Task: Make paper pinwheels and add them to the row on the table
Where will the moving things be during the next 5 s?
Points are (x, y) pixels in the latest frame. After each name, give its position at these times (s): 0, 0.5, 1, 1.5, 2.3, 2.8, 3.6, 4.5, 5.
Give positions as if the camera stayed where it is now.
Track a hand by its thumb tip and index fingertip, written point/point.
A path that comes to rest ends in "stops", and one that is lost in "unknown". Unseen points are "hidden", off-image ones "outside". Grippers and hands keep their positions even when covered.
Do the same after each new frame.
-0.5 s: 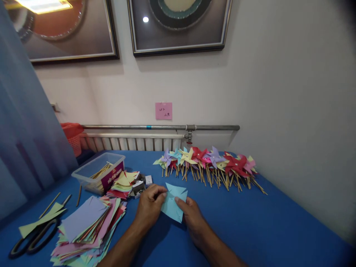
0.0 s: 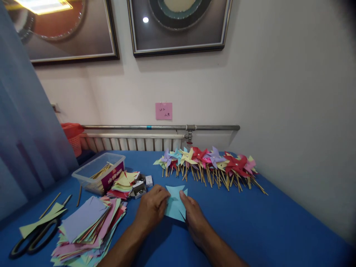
right hand: (178, 190)/(176, 203) (175, 193)/(172, 198) (173, 197)/(172, 195) (174, 196)/(172, 195) (173, 197)/(171, 196) (173, 198)/(170, 196) (173, 197)/(171, 196) (175, 195)/(173, 196) unknown

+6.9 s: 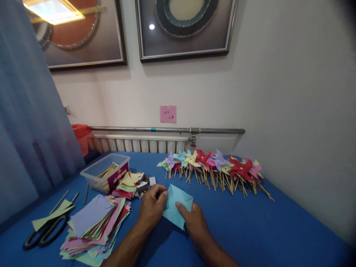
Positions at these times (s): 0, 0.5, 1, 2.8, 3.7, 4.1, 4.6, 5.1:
left hand: (165, 191)/(166, 195) (168, 193)/(166, 195) (168, 194)/(169, 196) (166, 196)/(171, 200) (175, 200)/(169, 203) stops
right hand: (175, 201)/(174, 203) (174, 202)/(173, 204) (173, 203)/(172, 204) (180, 194)/(175, 201) (178, 200)/(175, 201) (176, 200)/(173, 200) stops

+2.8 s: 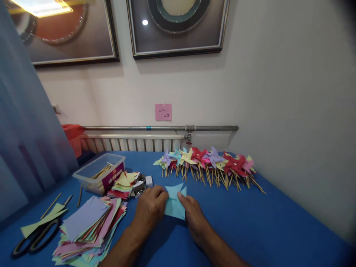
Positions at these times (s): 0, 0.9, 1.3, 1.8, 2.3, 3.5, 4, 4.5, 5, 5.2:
light blue pinwheel paper: (174, 201) (172, 201) (172, 200) (173, 202) (171, 203) (169, 208) (169, 214) (170, 215) stops
left hand: (162, 194)/(167, 198) (171, 198)/(166, 202) (171, 197)/(165, 201) (171, 197)/(167, 200) (170, 196)/(166, 199) (169, 206)/(167, 197) (165, 198)/(168, 194) (166, 205)/(172, 207) (164, 208)/(171, 210) (163, 207)/(171, 210)
right hand: (176, 192)/(172, 199) (174, 198)/(172, 199) (172, 198)/(170, 198) (173, 198)/(171, 200) (171, 200)/(170, 200) (167, 205)/(165, 205) (168, 212)/(168, 214) stops

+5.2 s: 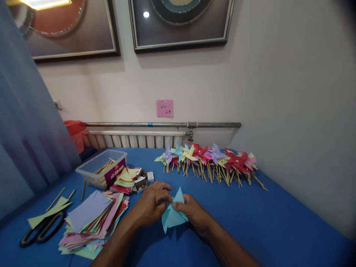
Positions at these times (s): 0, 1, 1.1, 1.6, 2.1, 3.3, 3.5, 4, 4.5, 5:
light blue pinwheel paper: (174, 208) (174, 205) (174, 204) (173, 202) (175, 197) (179, 196) (179, 195) (178, 194) stops
left hand: (165, 201)/(173, 204) (167, 199)/(175, 202) (167, 199)/(176, 202) (159, 182)/(160, 181) (161, 185)/(162, 185) (172, 200)/(173, 202) (172, 197)/(174, 200) (171, 193)/(174, 196) (170, 193)/(172, 197) (169, 193)/(171, 197)
right hand: (171, 204)/(170, 206) (173, 197)/(169, 201) (172, 198)/(169, 200) (172, 198)/(170, 199) (176, 193)/(174, 193) (177, 193)/(175, 194) (177, 191)/(176, 194) (175, 191)/(175, 193) (175, 191)/(174, 193) (174, 193)/(175, 196)

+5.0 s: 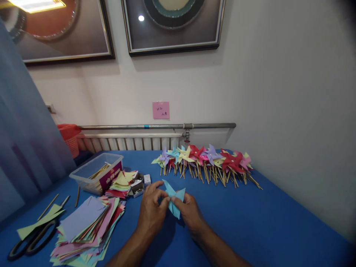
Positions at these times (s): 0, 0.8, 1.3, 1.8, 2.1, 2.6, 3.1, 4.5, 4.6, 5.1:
light blue pinwheel paper: (172, 198) (172, 198) (173, 197) (173, 197) (172, 197) (178, 193) (178, 192) (174, 194) stops
left hand: (165, 196)/(168, 200) (165, 196)/(168, 200) (166, 196)/(168, 200) (165, 196)/(167, 202) (164, 196)/(166, 202) (174, 206)/(177, 205) (169, 199)/(170, 199) stops

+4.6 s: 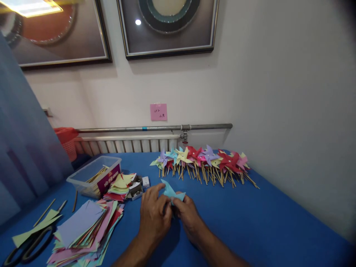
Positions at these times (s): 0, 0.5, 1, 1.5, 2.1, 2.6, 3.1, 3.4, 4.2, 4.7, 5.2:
left hand: (165, 201)/(169, 203) (165, 201)/(169, 203) (165, 201)/(169, 205) (165, 200)/(169, 205) (167, 202)/(171, 205) (166, 202)/(170, 205) (165, 200)/(169, 204) (164, 199)/(168, 203) (163, 194)/(165, 197) (169, 200)/(165, 195) (165, 199)/(163, 194)

